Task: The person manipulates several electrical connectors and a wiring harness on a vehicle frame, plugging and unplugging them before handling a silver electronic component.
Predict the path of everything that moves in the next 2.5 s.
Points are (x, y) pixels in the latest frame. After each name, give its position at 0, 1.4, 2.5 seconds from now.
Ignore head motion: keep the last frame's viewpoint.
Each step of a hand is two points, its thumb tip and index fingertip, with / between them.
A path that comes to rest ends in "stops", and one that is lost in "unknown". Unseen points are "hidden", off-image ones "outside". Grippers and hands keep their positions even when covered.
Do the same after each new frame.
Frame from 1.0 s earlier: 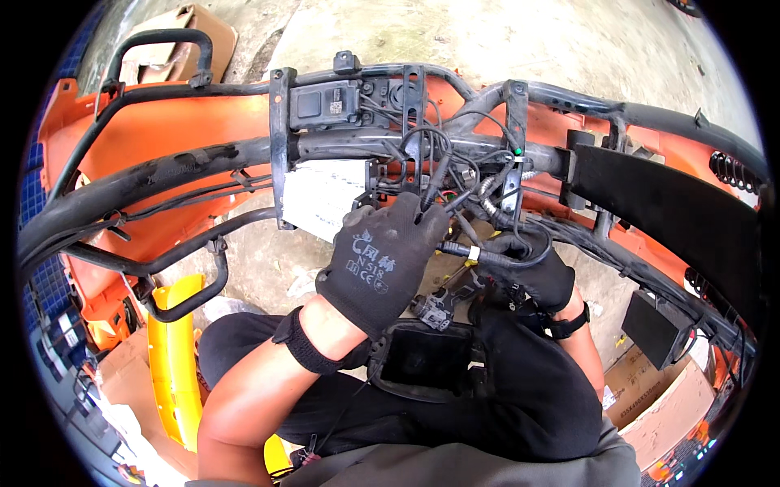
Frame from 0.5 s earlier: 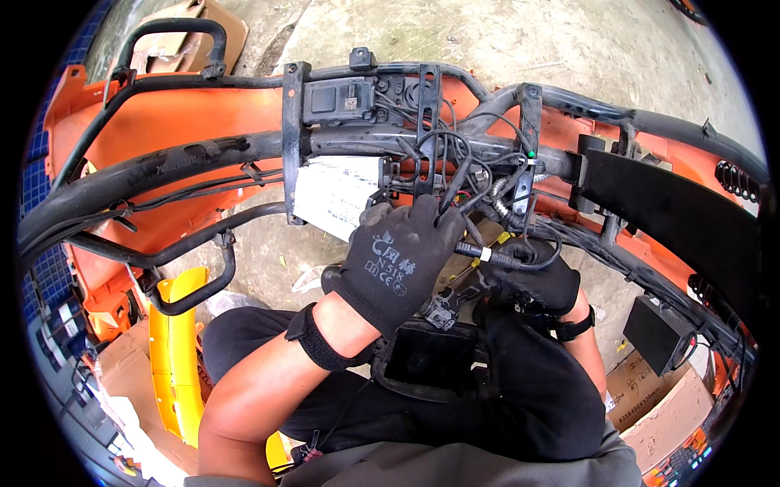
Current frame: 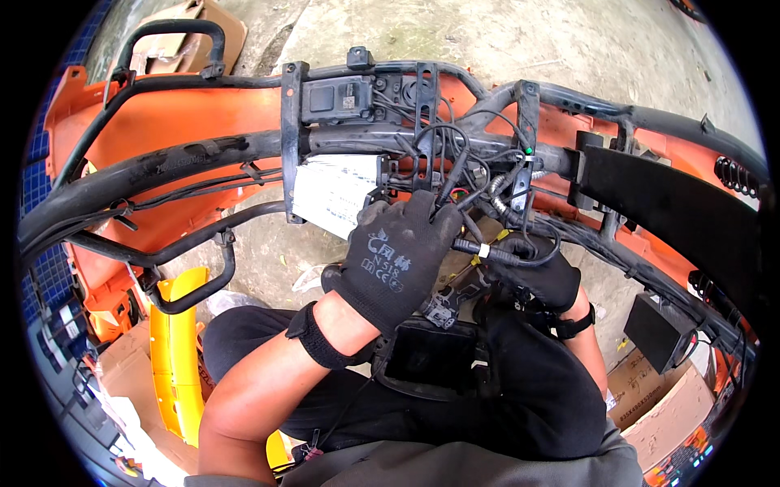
left hand: (431, 235)/(447, 212) (417, 209)/(420, 191) (415, 231)/(422, 208)
right hand: (492, 267)/(485, 257) (495, 273)/(485, 258) (500, 268)/(486, 234)

